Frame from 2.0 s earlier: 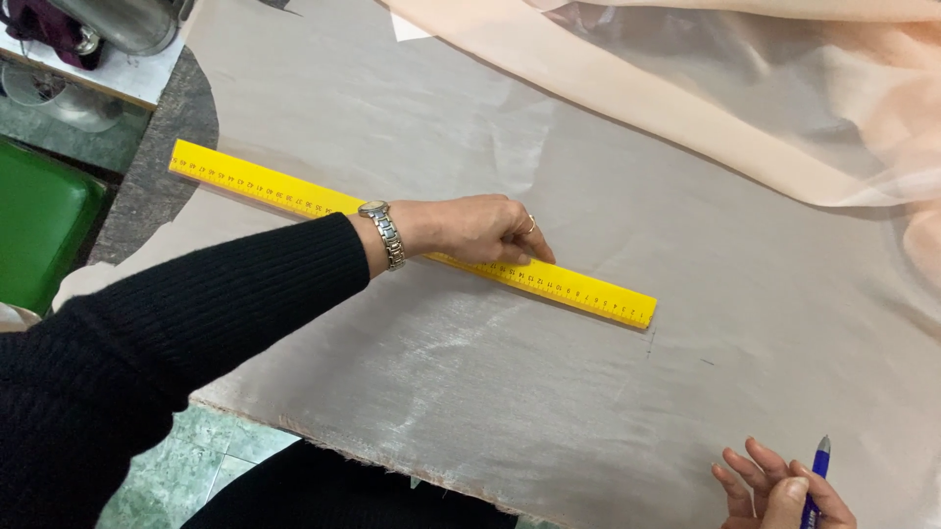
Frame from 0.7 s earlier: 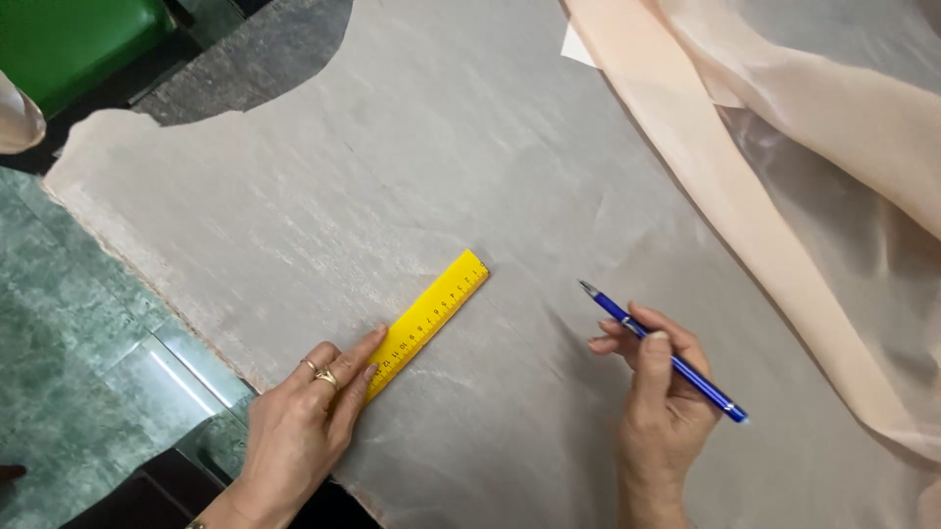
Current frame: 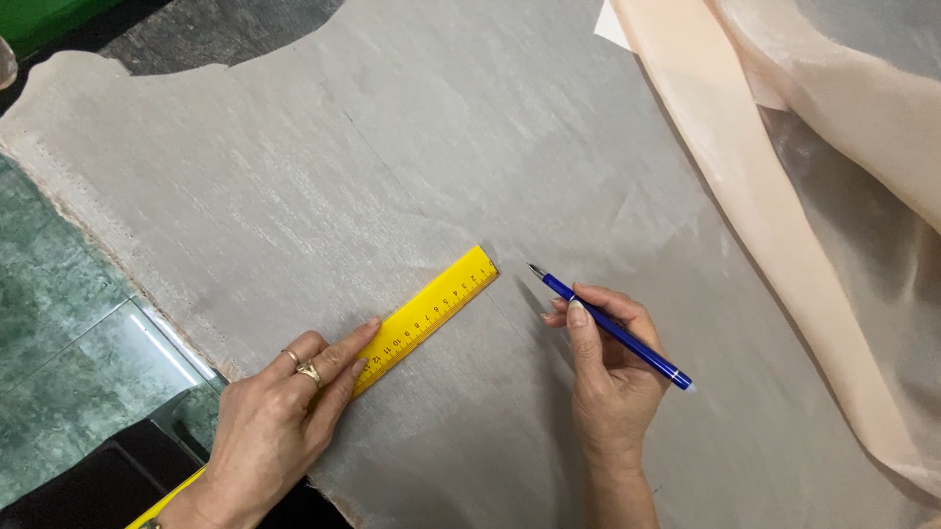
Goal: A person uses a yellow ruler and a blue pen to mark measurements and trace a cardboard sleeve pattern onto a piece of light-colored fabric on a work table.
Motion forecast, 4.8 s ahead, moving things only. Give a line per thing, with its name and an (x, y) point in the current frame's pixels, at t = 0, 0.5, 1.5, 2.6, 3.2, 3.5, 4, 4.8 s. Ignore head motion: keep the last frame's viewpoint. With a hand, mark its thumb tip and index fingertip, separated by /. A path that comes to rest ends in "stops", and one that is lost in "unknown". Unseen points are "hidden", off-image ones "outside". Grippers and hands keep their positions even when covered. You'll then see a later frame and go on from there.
blue pen: (613, 328) (608, 326) (586, 337) (575, 337) (576, 339) (575, 339) (578, 342) (587, 344)
right hand: (573, 308)/(577, 292) (568, 309)/(569, 292) (549, 318)/(540, 306) (538, 317)/(529, 305) (537, 317)/(529, 305) (538, 318)/(530, 306) (540, 318)/(531, 306) (550, 321)/(542, 311)

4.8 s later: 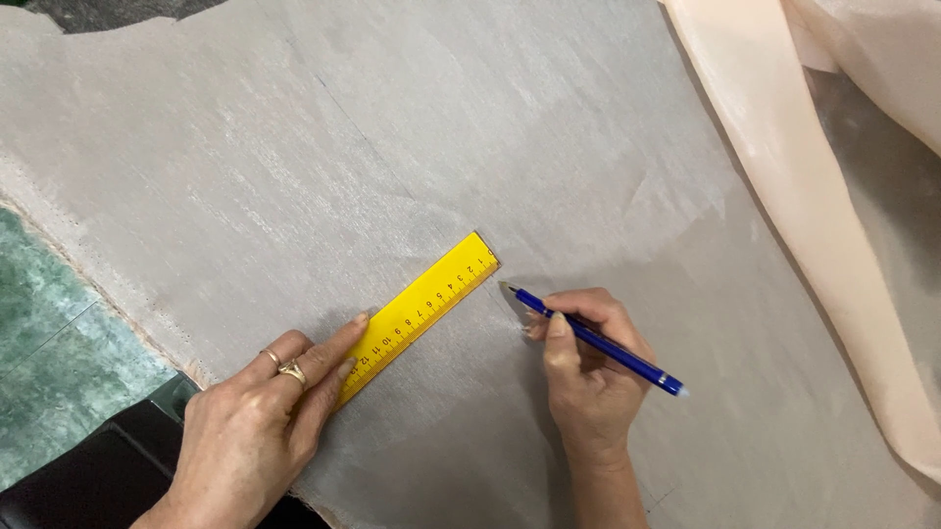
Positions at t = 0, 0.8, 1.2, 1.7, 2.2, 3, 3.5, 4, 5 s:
yellow ruler: (397, 322) (398, 324) (400, 323) (400, 324) (403, 322) (306, 231) (246, 287) (470, 373) (515, 373)
blue pen: (595, 339) (566, 351) (564, 351) (564, 350) (568, 349) (672, 441) outside outside outside
left hand: (335, 371)/(355, 316) (337, 373)/(356, 318) (337, 373)/(356, 317) (337, 372)/(356, 317) (338, 372)/(358, 316) (228, 290)/(228, 231) (14, 109)/(33, 138) (226, 125)/(191, 78) (293, 110)/(278, 110)
right hand: (555, 314)/(547, 303) (515, 320)/(512, 309) (515, 321)/(509, 310) (511, 320)/(509, 307) (516, 318)/(512, 307) (636, 401)/(622, 368) outside outside outside

